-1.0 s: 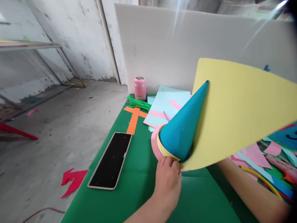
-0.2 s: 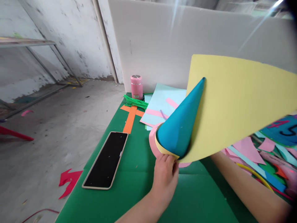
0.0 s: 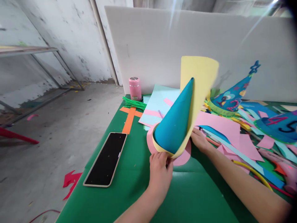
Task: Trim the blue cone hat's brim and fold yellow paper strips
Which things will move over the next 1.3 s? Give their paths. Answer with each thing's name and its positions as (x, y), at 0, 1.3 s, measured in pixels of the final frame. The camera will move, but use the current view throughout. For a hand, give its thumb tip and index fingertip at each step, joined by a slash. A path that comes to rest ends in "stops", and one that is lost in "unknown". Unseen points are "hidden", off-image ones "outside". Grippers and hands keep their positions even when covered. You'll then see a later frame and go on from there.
blue cone hat with pink brim: (174, 126) (163, 160)
large yellow paper sheet: (199, 90) (161, 104)
left hand: (169, 159)/(171, 160) (147, 142)/(145, 136)
right hand: (183, 128)/(179, 125) (190, 150)/(180, 139)

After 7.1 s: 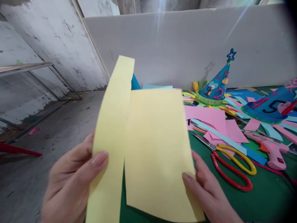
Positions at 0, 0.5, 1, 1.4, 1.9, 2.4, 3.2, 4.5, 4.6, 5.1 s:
large yellow paper sheet: (159, 152) (160, 163) (155, 160) (152, 162) (152, 162) (152, 162) (152, 162) (154, 168) (154, 169) (151, 174)
yellow paper strip: hidden (162, 171) (182, 156) (180, 164) (177, 169) (175, 164) hidden hidden hidden hidden
light purple pipe cleaner: hidden hidden hidden (176, 126) (176, 126) (176, 126) (175, 94) (175, 100) stops
right hand: (189, 172)/(187, 150) (189, 173)/(192, 154) (183, 151)/(181, 142) (181, 154)/(178, 146) (180, 159)/(176, 150) (178, 156)/(174, 149) (191, 101)/(185, 101) (202, 213)/(194, 192) outside/(190, 198) (178, 144)/(174, 135)

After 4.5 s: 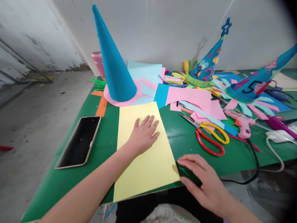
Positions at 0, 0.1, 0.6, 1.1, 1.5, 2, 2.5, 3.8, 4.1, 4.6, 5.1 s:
large yellow paper sheet: (142, 149) (142, 149) (138, 154) (137, 147) (139, 147) (144, 132) (142, 138) (147, 137) stops
scissors with red and yellow handles: (205, 131) (205, 131) (205, 131) (205, 131) (205, 131) (205, 131) (204, 133) (204, 111) stops
left hand: (159, 133)/(159, 122) (159, 132)/(158, 121) (156, 141)/(159, 128) (154, 150)/(159, 134) (153, 147)/(156, 133) (143, 151)/(151, 140) (137, 158)/(147, 147) (144, 160)/(148, 148) (138, 168)/(142, 156) (137, 171)/(140, 160) (136, 170)/(140, 160)
right hand: (184, 178)/(178, 163) (180, 189)/(175, 169) (165, 124)/(161, 116) (154, 113)/(155, 111) (157, 109)/(159, 111) (188, 118)/(190, 124) (207, 135)/(205, 126) (183, 149)/(173, 145) stops

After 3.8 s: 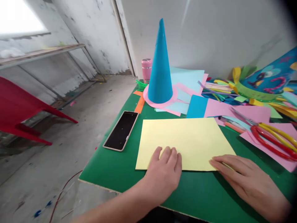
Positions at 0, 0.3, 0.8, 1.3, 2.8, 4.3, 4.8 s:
large yellow paper sheet: (182, 142) (183, 144) (183, 144) (183, 144) (179, 138) (180, 133) (180, 139)
left hand: (175, 166)/(181, 155) (168, 172)/(173, 161) (166, 174)/(171, 165) (166, 173)/(170, 165) (167, 157)/(171, 158) (169, 149)/(156, 151) (162, 158)/(162, 160)
right hand: (224, 172)/(211, 163) (225, 174)/(212, 164) (226, 175)/(213, 163) (225, 173)/(212, 162) (236, 164)/(220, 157) (227, 152)/(231, 160) (233, 170)/(223, 158)

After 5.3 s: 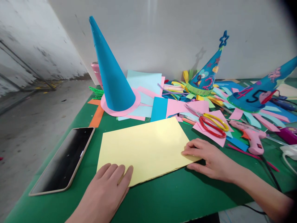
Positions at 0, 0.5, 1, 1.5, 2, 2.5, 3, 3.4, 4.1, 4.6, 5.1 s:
large yellow paper sheet: (143, 150) (142, 150) (142, 148) (143, 142) (144, 141) (143, 145) (144, 149) (145, 150) (145, 153) (142, 152) (140, 151)
yellow paper strip: hidden hidden hidden (156, 151) (157, 156) (158, 160) hidden hidden hidden hidden hidden
left hand: (122, 179)/(132, 171) (119, 182)/(132, 175) (128, 176)/(129, 179) (130, 163)/(115, 166) (129, 161)/(119, 171) (124, 173)/(122, 179) (121, 180)/(124, 180) (114, 183)/(121, 178) (89, 199)/(102, 190) (93, 196)/(104, 192) (93, 194)/(105, 190)
right hand: (190, 166)/(183, 156) (192, 165)/(185, 155) (193, 156)/(186, 153) (185, 145)/(194, 150) (184, 145)/(188, 147) (190, 151)/(187, 150) (168, 170)/(161, 166) (168, 169)/(160, 166) (169, 172)/(159, 168) (166, 168)/(159, 166) (168, 163)/(159, 162)

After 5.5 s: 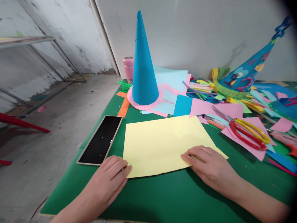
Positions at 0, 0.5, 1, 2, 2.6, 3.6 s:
large yellow paper sheet: (164, 146) (165, 144) (164, 138) (164, 136) (161, 137) (156, 136)
left hand: (125, 175)/(134, 173) (127, 173)/(134, 171) (131, 160)/(129, 167) (141, 159)/(150, 147) (175, 193)/(180, 158) (172, 190)/(180, 158)
right hand: (192, 162)/(183, 158) (192, 161)/(183, 158) (188, 154)/(184, 159) (182, 147)/(181, 148) (183, 148)/(180, 143) (228, 126)/(227, 134)

